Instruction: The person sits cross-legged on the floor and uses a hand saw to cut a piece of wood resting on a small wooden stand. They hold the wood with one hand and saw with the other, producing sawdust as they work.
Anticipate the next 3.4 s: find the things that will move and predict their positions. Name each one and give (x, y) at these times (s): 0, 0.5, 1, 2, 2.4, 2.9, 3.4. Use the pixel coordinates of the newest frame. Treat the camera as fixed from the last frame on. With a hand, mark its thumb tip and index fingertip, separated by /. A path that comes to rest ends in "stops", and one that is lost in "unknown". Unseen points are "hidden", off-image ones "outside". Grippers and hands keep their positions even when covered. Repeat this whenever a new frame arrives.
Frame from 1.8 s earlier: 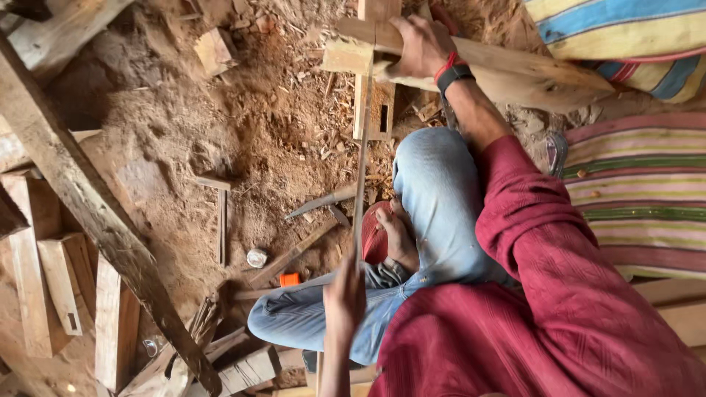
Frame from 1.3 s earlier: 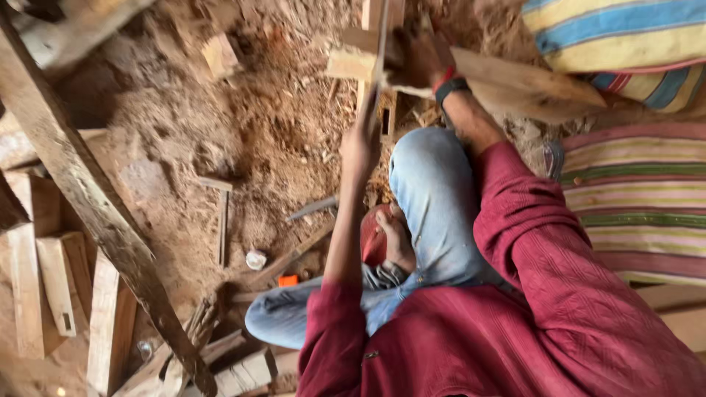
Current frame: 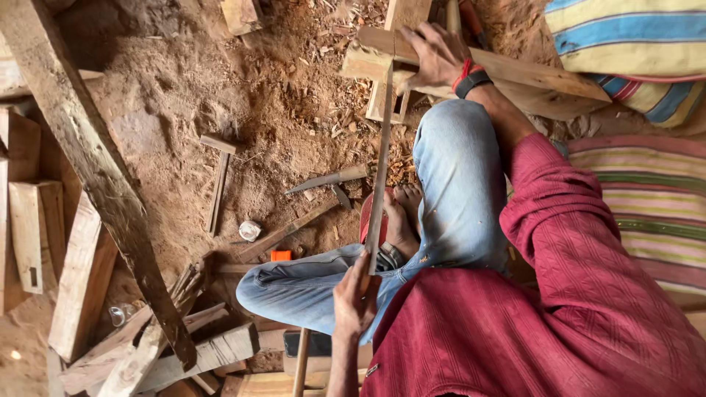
hand saw: (382, 176) (386, 186) (390, 122) (376, 131) (376, 170) (370, 188) (375, 67)
long mortised wooden workpiece: (488, 75) (485, 83) (484, 82) (476, 83) (481, 79) (470, 85) (468, 89)
left hand: (375, 278)/(362, 251) (381, 271)/(377, 252) (392, 193)/(383, 166) (375, 196)/(371, 168) (372, 248)/(369, 226) (384, 290)/(367, 263) (379, 125)/(368, 96)
right hand: (398, 89)/(403, 24) (400, 93)/(409, 33) (403, 88)/(411, 28) (385, 93)/(402, 31) (393, 83)/(406, 21) (378, 106)/(379, 40) (381, 105)/(382, 47)

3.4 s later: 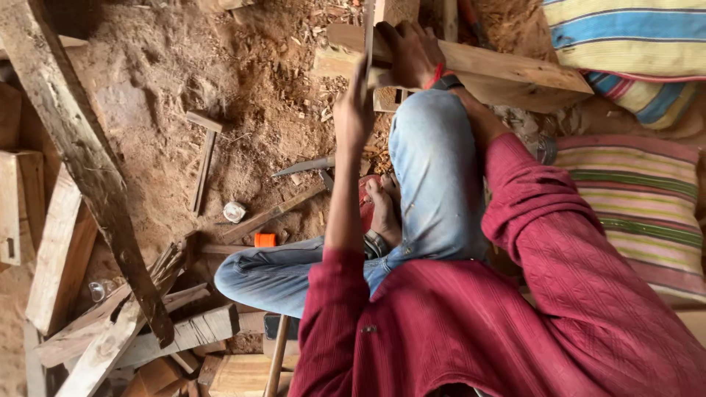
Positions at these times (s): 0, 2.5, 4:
hand saw: (368, 39) (358, 157) (374, 33)
left hand: (370, 101)/(360, 69) (361, 241)/(353, 215) (369, 93)/(364, 59)
right hand: (375, 81)/(378, 19) (371, 76)/(381, 9) (374, 70)/(387, 5)

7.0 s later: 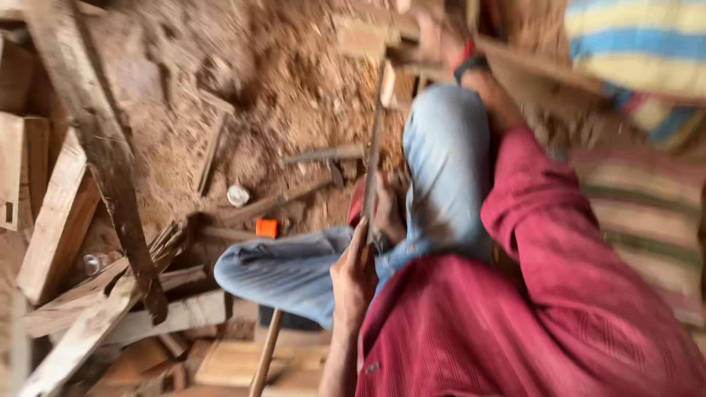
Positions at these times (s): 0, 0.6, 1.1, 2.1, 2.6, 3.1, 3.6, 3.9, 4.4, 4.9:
hand saw: (374, 149) (357, 208) (322, 136) (347, 128) (343, 129) (341, 131) (333, 128) (339, 165) (388, 118) (404, 85)
long mortised wooden workpiece: (491, 64) (514, 63) (451, 24) (457, 51) (562, 52) outside (505, 65) (506, 64) (492, 67) (492, 72)
left hand: (368, 242)/(364, 218) (363, 278)/(354, 249) (370, 196)/(351, 173) (395, 197)/(387, 171) (392, 194)/(385, 168) (391, 196)/(386, 174) (382, 201)/(365, 178) (361, 201)/(337, 192) (380, 189)/(371, 165) (397, 145)/(389, 116)
right hand: (387, 70)/(401, 4) (396, 58)/outside (444, 31)/(457, 1) (542, 51)/(529, 44) (628, 14)/outside outside (440, 76)/(443, 3) (425, 67)/outside (412, 68)/(426, 5) (413, 73)/(424, 14)

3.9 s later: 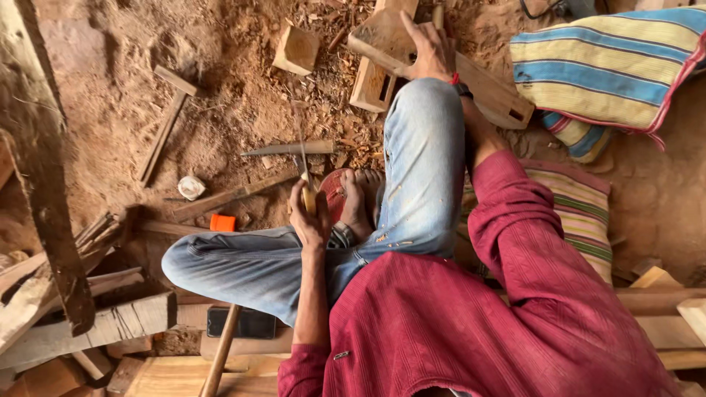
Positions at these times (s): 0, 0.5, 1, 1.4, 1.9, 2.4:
hand saw: (303, 154) (355, 111) (370, 82) (381, 59) (375, 70) (390, 27)
left hand: (323, 193)/(299, 181) (345, 179)/(337, 155) (361, 139)/(355, 110) (372, 113)/(367, 83) (367, 129)/(365, 97) (380, 78)/(378, 40)
right hand: (387, 70)/outside (375, 71)/(393, 11) (376, 75)/(390, 20) stops

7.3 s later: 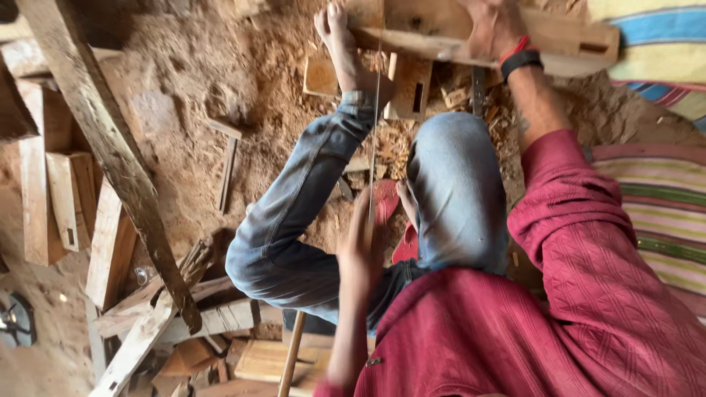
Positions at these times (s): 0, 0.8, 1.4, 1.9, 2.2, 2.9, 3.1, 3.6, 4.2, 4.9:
hand saw: (374, 143) (312, 196) (346, 207) (359, 162) (348, 144) (389, 97) (394, 88) (376, 87) (150, 282) (267, 132)
long mortised wooden workpiece: (469, 31) (478, 9) (467, 6) (471, 2) outside outside outside outside outside outside
left hand: (381, 221)/(373, 200) (346, 291)/(316, 277) (369, 233)/(333, 214) (391, 231)/(356, 207) (388, 226)/(354, 203) (417, 204)/(385, 172) (425, 198)/(394, 164) (414, 190)/(381, 156) (197, 279)/(170, 296) (326, 216)/(294, 199)
right hand: (442, 51)/outside (456, 30)/outside (445, 40)/outside (456, 32)/outside (463, 25)/outside (472, 20)/outside (471, 14)/outside (470, 6)/outside stops

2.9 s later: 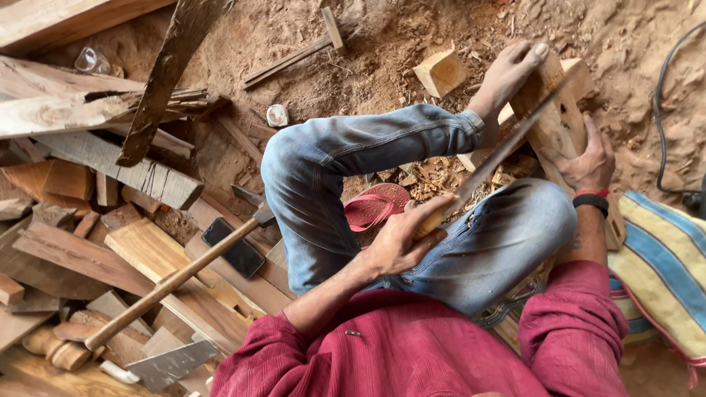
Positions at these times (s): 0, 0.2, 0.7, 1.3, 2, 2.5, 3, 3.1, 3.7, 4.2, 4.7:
hand saw: (507, 149) (519, 147) (511, 134) (135, 86) (403, 82) (531, 131) (510, 132) (488, 152) (492, 147) (543, 109) (503, 133)
long mortised wooden workpiece: (563, 138) (564, 131) (565, 121) (561, 115) (567, 124) (566, 136) (564, 140) (559, 151) (549, 162) stops
left hand: (444, 237)/(448, 195) (454, 238)/(462, 195) (453, 225)/(459, 182) (181, 127)/(139, 117) (366, 184)/(366, 149) (453, 220)/(465, 183) (440, 218)/(447, 181) (434, 216)/(443, 181) (441, 201)/(458, 168) (505, 142)/(531, 106) (443, 187)/(472, 157)
right hand: (542, 150)/(587, 118) (544, 146)/(589, 116) (549, 141)/(594, 111) (551, 139)/(594, 108) (551, 141)/(590, 110) (549, 145)/(591, 120) (543, 150)/(586, 123) (540, 152)/(582, 125) (518, 156)/(572, 130) (528, 151)/(576, 125) (520, 155)/(574, 125)

